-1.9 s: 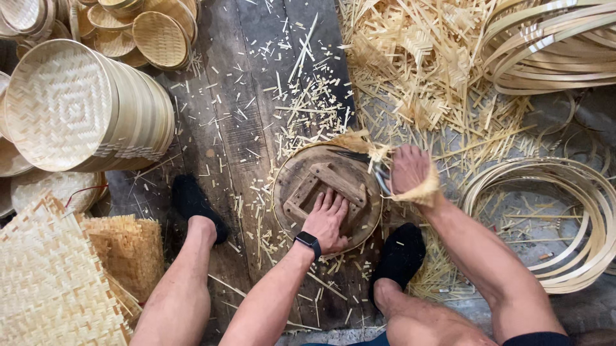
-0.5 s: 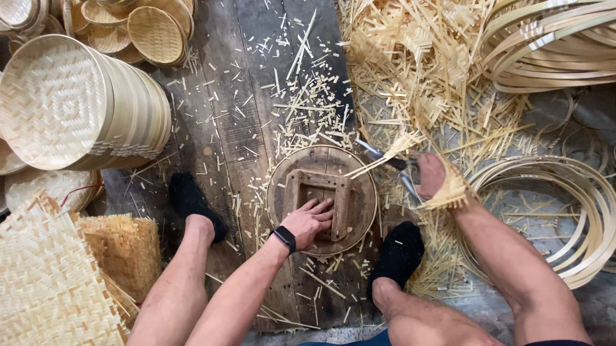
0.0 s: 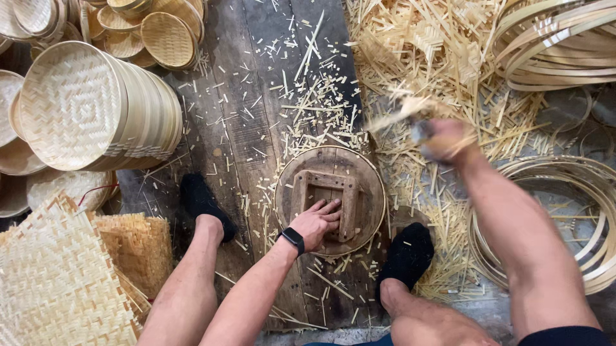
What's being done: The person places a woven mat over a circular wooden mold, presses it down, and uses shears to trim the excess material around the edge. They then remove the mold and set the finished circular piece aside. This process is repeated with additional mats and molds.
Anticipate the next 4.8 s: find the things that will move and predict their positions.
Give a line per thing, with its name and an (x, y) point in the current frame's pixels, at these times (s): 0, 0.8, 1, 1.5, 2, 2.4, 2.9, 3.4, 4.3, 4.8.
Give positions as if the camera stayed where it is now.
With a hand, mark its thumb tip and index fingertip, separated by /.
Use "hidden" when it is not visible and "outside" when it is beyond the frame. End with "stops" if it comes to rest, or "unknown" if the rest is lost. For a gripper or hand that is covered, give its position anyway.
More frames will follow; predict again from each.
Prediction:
round wooden mold: (330, 201) (337, 203) (335, 200) (335, 197) (337, 193) (339, 178) (340, 172) (351, 155) (384, 191) (387, 187)
metal shears: (424, 133) (464, 144) stops
round woven bamboo tray: (330, 201) (342, 197) (340, 193) (339, 193) (336, 192) (336, 180) (337, 172) (338, 150) (292, 103) outside
woven bamboo offcut: (419, 111) (597, 126) stops
left hand: (320, 236)/(340, 223) (367, 150)/(360, 148) (368, 152)/(358, 149) (296, 163)/(292, 164) (285, 198)/(284, 204) (298, 206)/(297, 210) (317, 217)/(312, 215) (321, 182)/(309, 173) (282, 153)/(289, 147) (331, 33)/(319, 28)
right hand: (416, 136)/(420, 131) (384, 190)/(388, 191) (384, 189)/(388, 192) (385, 203)/(388, 202) (385, 206)/(392, 199) (389, 194)/(396, 186) (386, 194)/(389, 195) (363, 163)/(359, 149) (437, 190)/(406, 184) (438, 175)/(406, 172)

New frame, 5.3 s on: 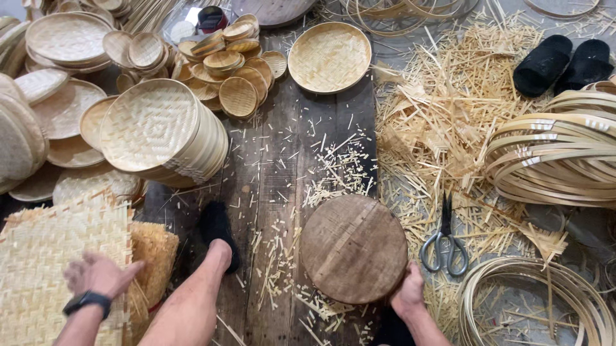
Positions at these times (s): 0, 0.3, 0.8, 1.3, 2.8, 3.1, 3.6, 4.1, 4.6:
round wooden mold: (353, 249) (340, 241) hidden hidden hidden hidden hidden hidden hidden
square woven bamboo mat: (63, 269) (23, 278) (305, 213) (339, 243) (332, 234) stops
thin bamboo hoop: hidden hidden hidden hidden hidden hidden (561, 309) (571, 293) (536, 290)
loose bunch of bamboo hoops: (537, 312) (537, 312) (537, 312) (537, 312) (537, 312) (541, 326) (550, 316) (548, 324) (531, 303)
left hand: (180, 193)/(164, 171) (169, 175)/(155, 154) (310, 281)/(312, 262) (291, 238)/(279, 235) (287, 235)/(278, 227) (288, 231)/(275, 222) (290, 229)/(269, 219) stops
right hand: (408, 258)/(386, 250) (376, 265)/(365, 258) (417, 248)/(397, 250) (391, 253)/(394, 250) (408, 250)/(421, 234) (479, 317)/(484, 315) (494, 320)/(502, 311) (537, 332)/(532, 325) (462, 278)/(479, 270)

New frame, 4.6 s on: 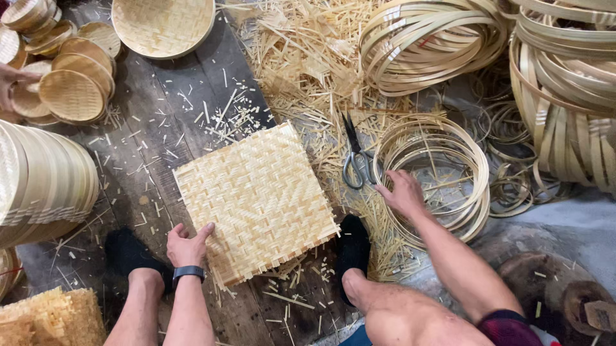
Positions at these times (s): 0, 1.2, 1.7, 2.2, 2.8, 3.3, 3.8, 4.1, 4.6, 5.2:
thin bamboo hoop: (430, 168) (290, 181) (291, 205) (260, 178) (254, 200) (254, 205) (258, 202) (260, 203) (259, 206) (257, 199)
left hand: (211, 226)/(179, 226) (206, 179)/(228, 179) (194, 194)/(208, 200) (174, 204)/(185, 211) (196, 224)/(188, 219) (204, 229)/(196, 225) (206, 225)/(198, 224) (208, 225)/(201, 224) (208, 227)/(201, 227) (234, 157)/(235, 154)
right hand: (378, 188)/(388, 174) (351, 237)/(347, 217) (343, 175)/(331, 160) (343, 165)/(332, 137) (307, 174)/(304, 163) (303, 187)/(306, 179) (307, 185)/(311, 179) (308, 184)/(313, 178) (309, 190)/(314, 184) (249, 264)/(235, 238)

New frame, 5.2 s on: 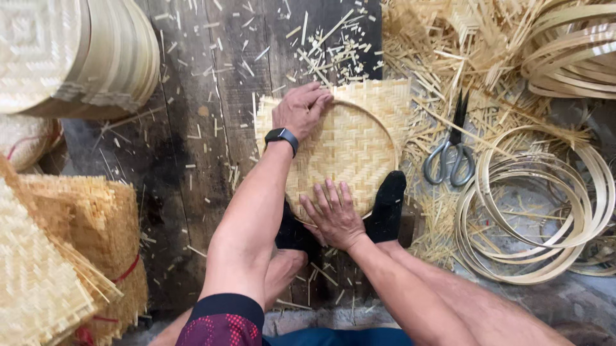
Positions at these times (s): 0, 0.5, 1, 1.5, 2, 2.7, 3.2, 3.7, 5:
square woven bamboo mat: (337, 154) (331, 163) (332, 175) (330, 175) (323, 173) (330, 181) (329, 165) (325, 174) (351, 179)
thin bamboo hoop: (339, 161) (332, 164) (332, 174) (329, 175) (323, 173) (329, 184) (328, 175) (325, 182) hidden
left hand: (328, 100)/(328, 96) (326, 95)/(321, 103) (330, 102)/(322, 112) (338, 102)/(318, 125) (321, 94)/(315, 107) (270, 132)/(274, 149) (261, 174)/(242, 169) (246, 168)/(254, 172) (329, 204)/(306, 173)
right hand: (307, 227)/(303, 197) (337, 97)/(333, 95) (366, 119)/(359, 117) (377, 123)/(378, 132) (357, 101)/(367, 101) (285, 119)/(300, 117) (474, 209)/(484, 191) (394, 172)/(388, 172) (367, 190)/(369, 153)

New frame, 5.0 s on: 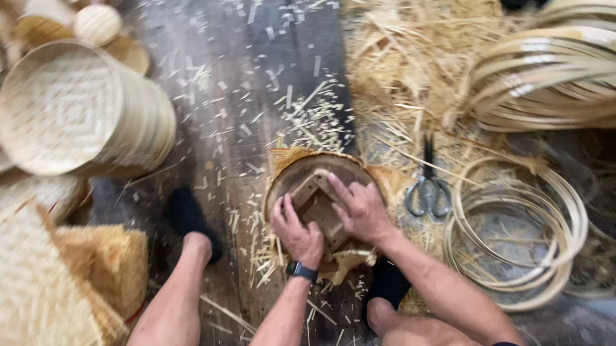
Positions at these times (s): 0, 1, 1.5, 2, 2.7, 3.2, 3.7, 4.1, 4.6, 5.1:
round wooden mold: (325, 204) (315, 205) (317, 207) (316, 210) (317, 211) (315, 213) (310, 216) stops
metal shears: (428, 181) (414, 216) (437, 180) (383, 210) (387, 199) (385, 199) (374, 195) (369, 195) (372, 194) (374, 194)
square woven bamboo mat: (327, 204) (317, 205) (319, 207) (318, 211) (317, 211) (315, 213) (310, 216) stops
left hand: (308, 225)/(286, 198) (348, 216)/(333, 183) (350, 217)/(337, 184) (349, 219)/(336, 186) (343, 235)/(344, 195) (333, 245)/(345, 209) (349, 224)/(311, 201) (348, 228)/(319, 199) (340, 245)/(322, 206) (324, 262)/(324, 218)
right hand: (336, 210)/(332, 177) (402, 227)/(405, 231) (421, 189)/(423, 194) (390, 225)/(404, 217) (396, 204)/(404, 205) (391, 207)/(400, 204) (390, 208)/(397, 193) (391, 196)/(391, 192) (389, 191)/(391, 194) (381, 199)/(394, 200)

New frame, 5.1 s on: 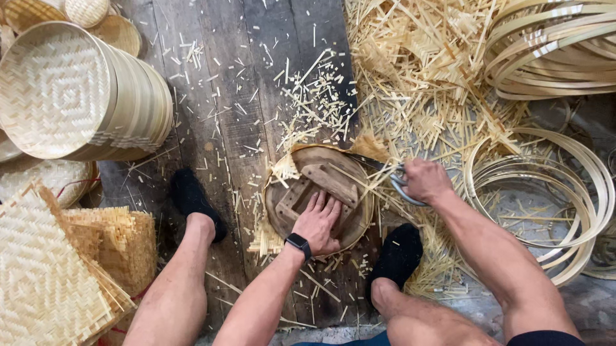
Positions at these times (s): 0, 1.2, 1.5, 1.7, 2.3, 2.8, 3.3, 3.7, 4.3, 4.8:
metal shears: (390, 172) (367, 162) (383, 171) (362, 163) (370, 171) (371, 166) (385, 163) (375, 163) (384, 167) (372, 160)
left hand: (335, 245)/(335, 200) (346, 217)/(325, 178) (335, 230)/(329, 185) (337, 231)/(332, 186) (350, 195)/(312, 179) (352, 212)/(323, 183) (347, 229)/(333, 189) (345, 236)/(337, 193) (319, 245)/(338, 204) (317, 244)/(339, 210)
right hand: (397, 177)/(411, 178) (380, 171)/(394, 167) (389, 177)/(403, 176) (370, 167)/(386, 160) (387, 167)/(390, 164) (396, 162)/(400, 165) (398, 168)/(405, 171) (389, 169)/(397, 161) (393, 172)/(406, 171) (388, 171)/(396, 167)

